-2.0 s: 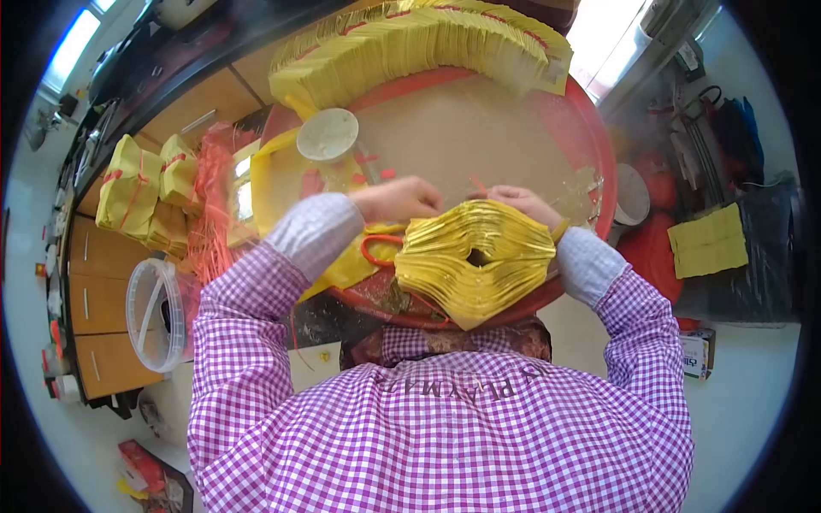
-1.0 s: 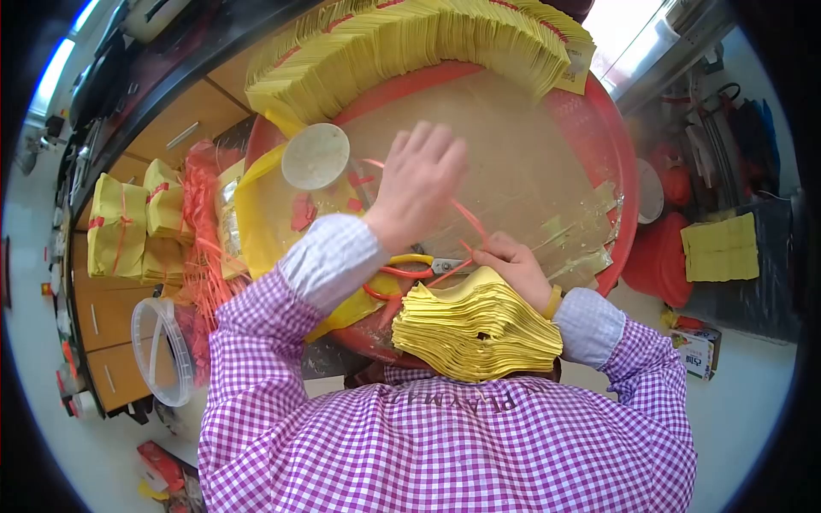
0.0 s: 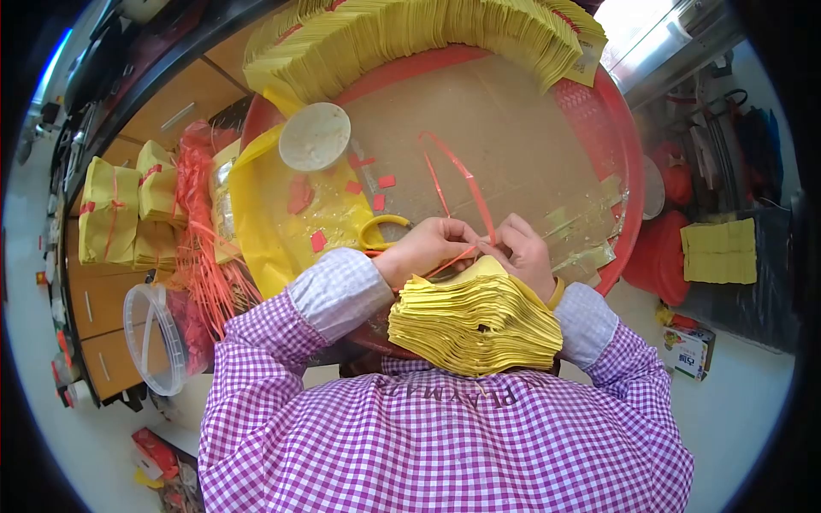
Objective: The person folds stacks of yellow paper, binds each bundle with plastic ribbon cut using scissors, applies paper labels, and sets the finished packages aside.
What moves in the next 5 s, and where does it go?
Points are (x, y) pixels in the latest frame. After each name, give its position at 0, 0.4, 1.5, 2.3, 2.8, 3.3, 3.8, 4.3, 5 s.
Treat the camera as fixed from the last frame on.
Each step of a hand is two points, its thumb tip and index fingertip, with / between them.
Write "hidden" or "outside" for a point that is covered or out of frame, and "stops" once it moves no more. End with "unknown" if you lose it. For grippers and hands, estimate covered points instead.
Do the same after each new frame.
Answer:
red plastic ribbon: (455, 163) (500, 173) (542, 161) (435, 126) (399, 191) (414, 189) (416, 189) (414, 187) (416, 205)
left hand: (471, 256)/(474, 254) (466, 257)/(465, 265) (463, 268)/(463, 276) (480, 238)/(481, 237) (480, 270)/(481, 265) (472, 265)/(480, 266) (471, 268)/(476, 268) (471, 266)/(475, 267) (449, 289)/(453, 283)
right hand: (484, 250)/(490, 248) (499, 277)/(505, 279) (519, 247)/(512, 261) (478, 261)/(479, 265) (482, 264)/(480, 261) (483, 262)/(486, 253) (479, 265)/(484, 262) (478, 265)/(484, 263) (513, 304)/(515, 283)

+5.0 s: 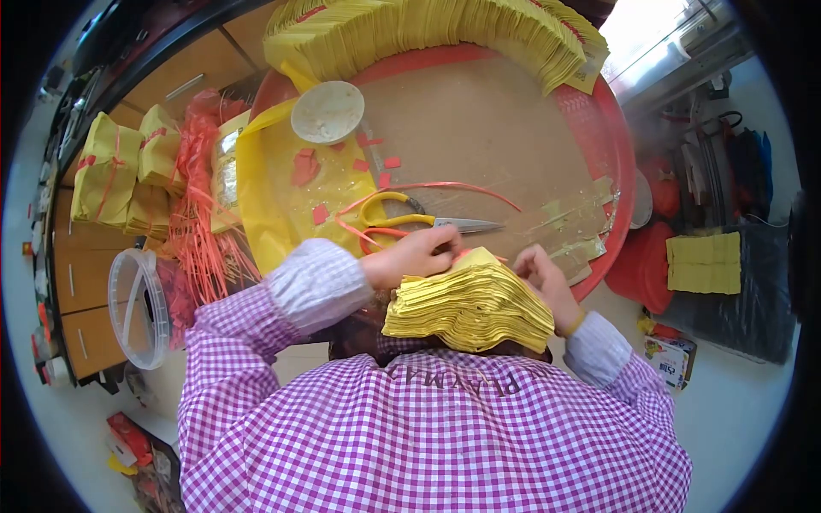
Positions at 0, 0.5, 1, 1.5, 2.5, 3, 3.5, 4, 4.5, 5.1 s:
thick yellow paper bundle: (470, 303) (462, 243) (468, 265) (481, 272) (493, 206) (480, 203) (486, 286) (480, 284) (474, 303) (472, 302)
red plastic ribbon: (423, 185) (408, 178) (414, 178) (398, 182) (375, 152) (366, 217) (402, 190) (473, 214) (470, 173) (410, 169)
left hand: (450, 267)/(454, 262) (415, 240)/(409, 225) (409, 246)/(413, 259) (417, 301)/(420, 249) (498, 159)/(492, 119) (461, 245)/(461, 229) (459, 237)/(461, 244) (454, 223)/(454, 234) (468, 223)/(468, 231) (462, 222)/(469, 230)
right hand: (511, 287)/(513, 267) (518, 257)/(513, 234) (526, 265)/(509, 246) (526, 319)/(525, 267) (551, 203)/(532, 187) (512, 161)/(481, 175) (536, 292)/(525, 280) (479, 199)/(473, 209) (530, 191)/(523, 200) (482, 231)/(480, 240)

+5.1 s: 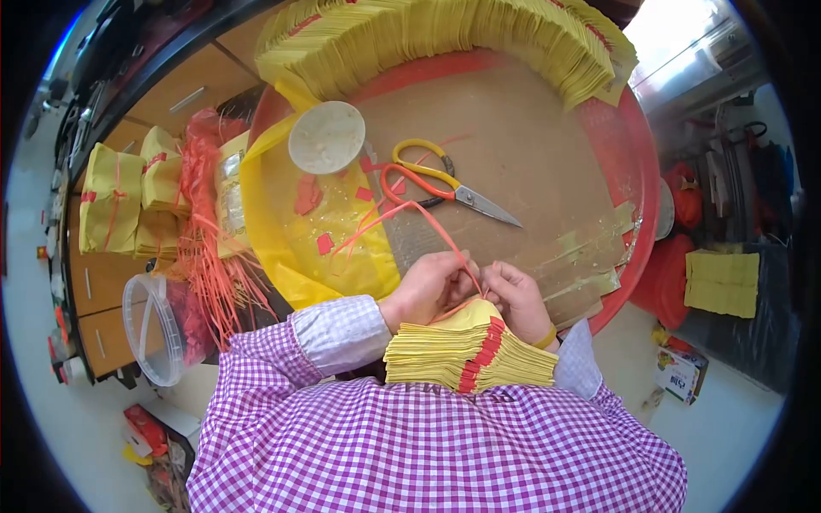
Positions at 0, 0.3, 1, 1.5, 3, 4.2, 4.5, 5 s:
red plastic ribbon: (414, 205) (415, 206) (457, 212) (454, 212) (422, 265) (424, 284) (425, 286) (459, 261)
left hand: (468, 265)/(474, 275) (471, 272)/(478, 288) (458, 283)/(452, 299) (455, 282)/(450, 297) (471, 292)/(479, 293) (471, 293)/(469, 292) (471, 292)/(471, 294) (454, 298)/(458, 299)
right hand: (490, 273)/(486, 282) (503, 264)/(504, 279) (503, 283)/(498, 287) (481, 284)/(480, 287) (479, 289)/(481, 280) (479, 296)/(484, 292) (481, 294)/(487, 293) (498, 294)/(507, 291)

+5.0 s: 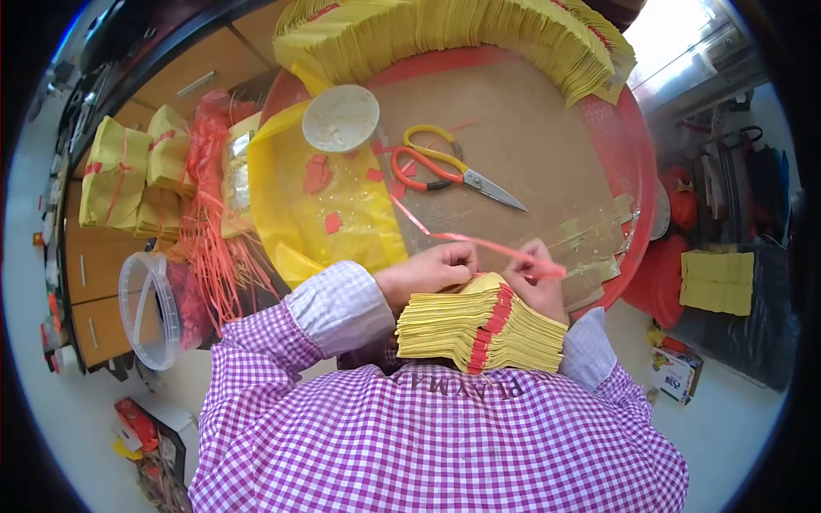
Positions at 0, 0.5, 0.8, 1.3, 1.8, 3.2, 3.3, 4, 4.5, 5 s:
thick yellow paper bundle: (481, 326) (490, 296) (490, 296) (490, 296) (490, 296) (525, 238) (526, 242) (532, 236) (529, 256) (449, 297)
red plastic ribbon: (468, 240) (514, 120) (588, 69) (543, 81) (557, 138) (546, 146) stops
orange and yellow scissors: (457, 174) (462, 183) (436, 188) (424, 243) (395, 207) stops
left hand: (463, 276)/(466, 278) (440, 181)/(454, 157) (437, 210)/(439, 186) (414, 240)/(413, 237) (390, 246)/(389, 217) (447, 350)/(468, 341) (434, 281)/(448, 268) (501, 139)/(493, 135) (556, 212)/(537, 152) (393, 319)/(378, 283)
right hand: (506, 272)/(514, 268) (561, 109)/(552, 123) (583, 90)/(566, 90) (541, 96)/(533, 94) (565, 173)/(577, 136) (564, 215)/(564, 176) (574, 234)/(577, 196) (530, 281)/(586, 226) (532, 295)/(575, 222) (545, 309)/(563, 233)

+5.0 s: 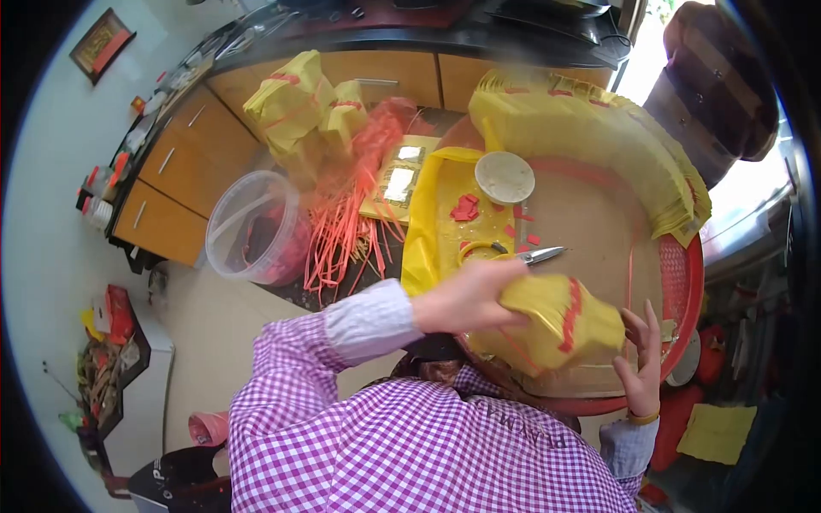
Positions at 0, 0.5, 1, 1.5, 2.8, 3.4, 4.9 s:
thick yellow paper bundle: (559, 321) (361, 153) (389, 120) stops
orange and yellow scissors: (511, 258) (511, 258) (511, 258) (512, 260) (498, 226) (496, 233) (496, 233)
left hand: (518, 321)/(519, 291) (344, 156)/(330, 149) (377, 117)/(356, 112) (500, 259)/(516, 237) (505, 264)/(510, 233) (507, 261)/(513, 232) unknown
right hand: (610, 357)/(638, 304) (642, 332)/(652, 301) (730, 338)/(730, 332) (700, 222)/(702, 196) (687, 190)/(688, 181) (689, 195)/(691, 186) (691, 202)/(694, 178)

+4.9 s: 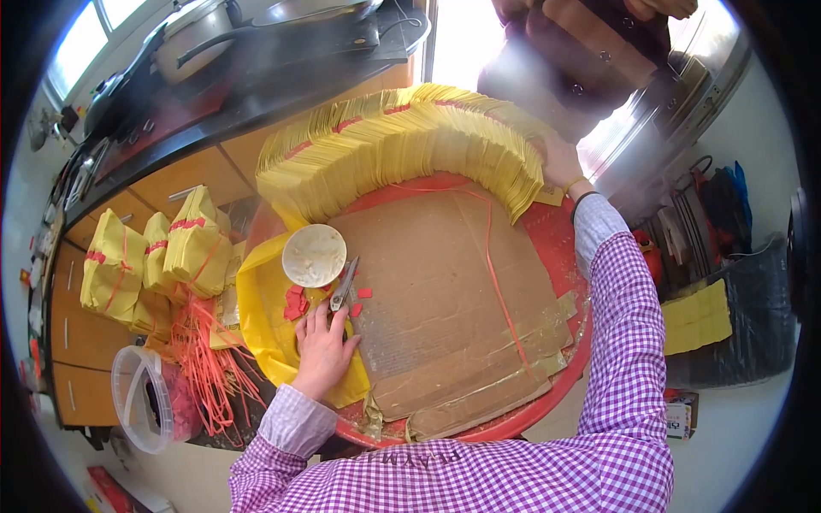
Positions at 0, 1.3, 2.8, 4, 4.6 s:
folded yellow paper stack: (532, 180) (464, 337) (437, 415) stops
folded yellow paper stack: hidden hidden hidden (517, 194) (439, 302)
right hand: (544, 158)/(538, 131) (483, 384)/(487, 338) (562, 253)/(559, 236) (539, 176)/(540, 156) (466, 317)/(462, 247)

